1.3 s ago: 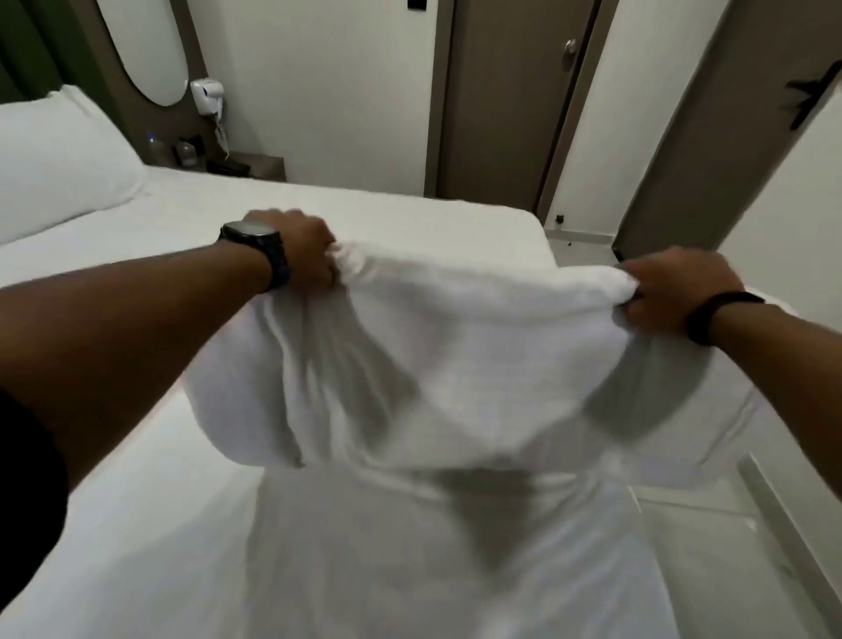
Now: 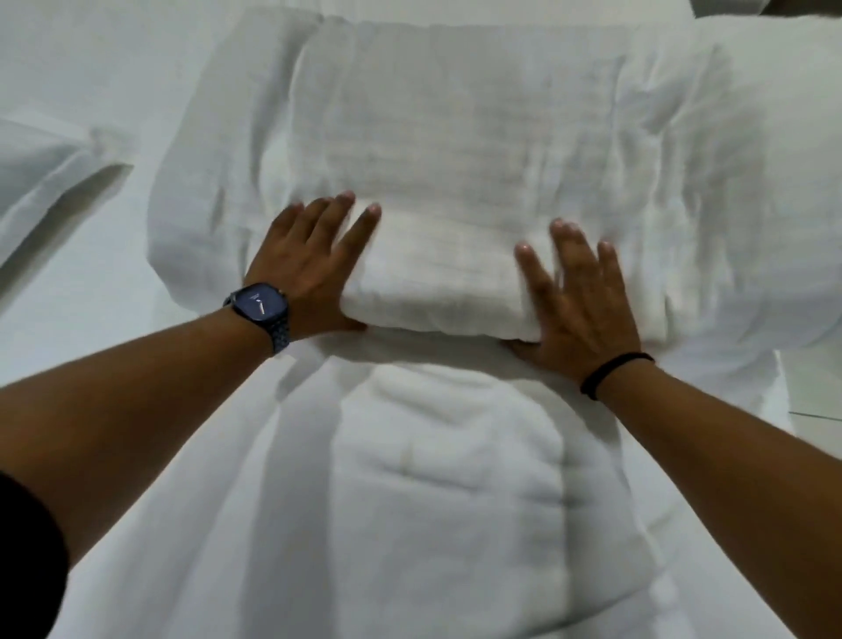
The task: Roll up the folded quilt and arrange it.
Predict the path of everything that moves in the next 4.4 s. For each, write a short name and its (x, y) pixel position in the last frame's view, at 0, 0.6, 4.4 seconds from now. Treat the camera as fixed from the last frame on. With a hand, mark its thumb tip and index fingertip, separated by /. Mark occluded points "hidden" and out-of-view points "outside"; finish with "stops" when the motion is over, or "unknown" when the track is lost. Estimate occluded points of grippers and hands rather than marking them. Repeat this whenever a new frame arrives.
white folded quilt: (493, 184) (482, 259) outside
left hand: (362, 329)/(364, 208) (336, 361)/(333, 332) outside
right hand: (501, 339)/(526, 241) (562, 407)/(551, 372) outside

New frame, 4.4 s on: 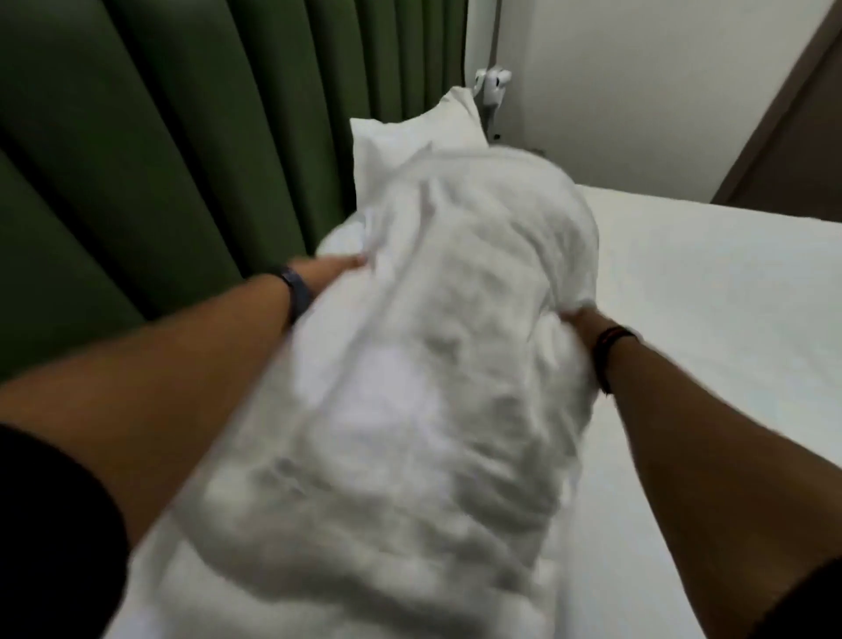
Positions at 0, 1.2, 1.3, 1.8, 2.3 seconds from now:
white folded quilt: (414, 408) (446, 415) (446, 415) (446, 415) hidden
white pillow: hidden (588, 528) (583, 527) (662, 524) (364, 385)
left hand: (368, 266)/(344, 275) (594, 437)/(544, 422) (603, 439)/(545, 417) (698, 367)/(612, 366) (370, 312)/(342, 274)
right hand: (553, 310)/(565, 307) (741, 430)/(777, 467) (760, 471)/(768, 507) outside (422, 311)/(468, 277)

